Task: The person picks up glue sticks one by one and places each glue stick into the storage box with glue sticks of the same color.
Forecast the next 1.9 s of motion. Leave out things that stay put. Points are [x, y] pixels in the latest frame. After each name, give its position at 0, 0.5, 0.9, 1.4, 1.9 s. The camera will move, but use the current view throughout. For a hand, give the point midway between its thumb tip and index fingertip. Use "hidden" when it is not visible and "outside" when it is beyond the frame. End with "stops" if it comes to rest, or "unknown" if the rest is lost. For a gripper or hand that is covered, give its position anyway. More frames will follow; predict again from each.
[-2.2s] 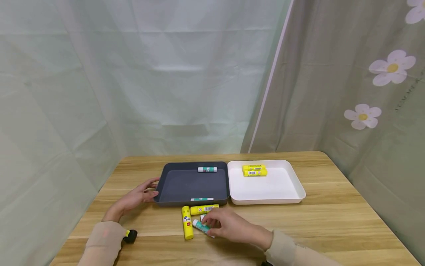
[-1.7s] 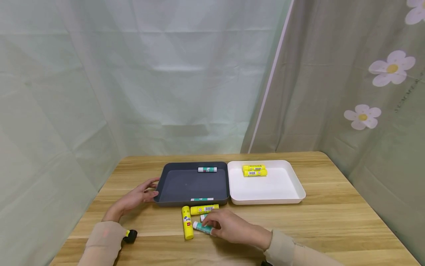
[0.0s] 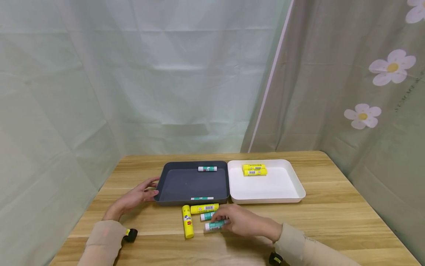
green and white glue stick: [216, 225] [217, 216] [216, 208] [216, 196] [214, 186]
right hand: [210, 227] [210, 218] [209, 209] [209, 197] [207, 188]

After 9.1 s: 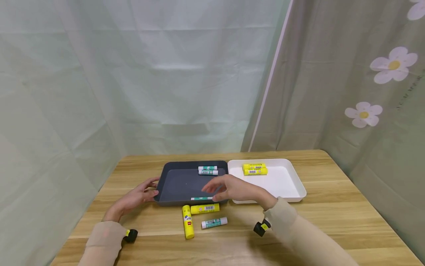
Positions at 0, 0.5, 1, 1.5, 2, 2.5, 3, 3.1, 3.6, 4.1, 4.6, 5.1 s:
green and white glue stick: [214, 222] [214, 222] [214, 222] [214, 222] [214, 223] [216, 223] [217, 222] [218, 221] [218, 216] [217, 211] [215, 202] [214, 189]
right hand: [200, 197] [205, 209] [209, 217] [209, 222] [208, 226] [210, 224] [212, 223] [213, 223] [213, 217] [212, 212] [210, 203] [209, 190]

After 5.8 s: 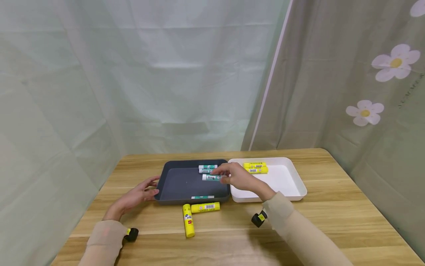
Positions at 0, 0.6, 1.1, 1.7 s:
green and white glue stick: [213, 178] [209, 170] [205, 167] [206, 165]
right hand: [208, 178] [204, 170] [199, 168] [200, 165]

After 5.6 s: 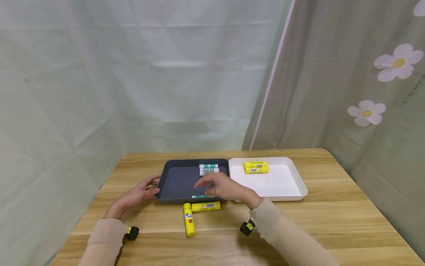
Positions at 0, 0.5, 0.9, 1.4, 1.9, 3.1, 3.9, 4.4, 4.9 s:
yellow glue stick: [189, 219] [189, 219] [189, 219] [189, 219] [185, 223] [183, 234] [185, 228] [192, 218] [203, 202]
right hand: [192, 192] [182, 210] [177, 221] [175, 232] [173, 237] [176, 237] [178, 229] [185, 219] [194, 203]

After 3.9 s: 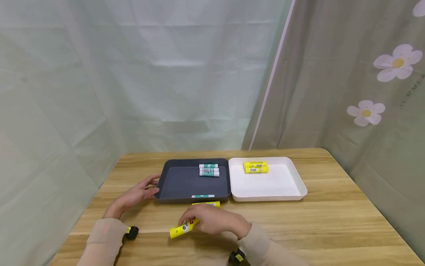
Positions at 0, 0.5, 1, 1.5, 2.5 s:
yellow glue stick: [185, 228] [192, 218] [203, 202] [210, 193] [233, 177]
right hand: [178, 229] [185, 219] [194, 203] [202, 193] [225, 178]

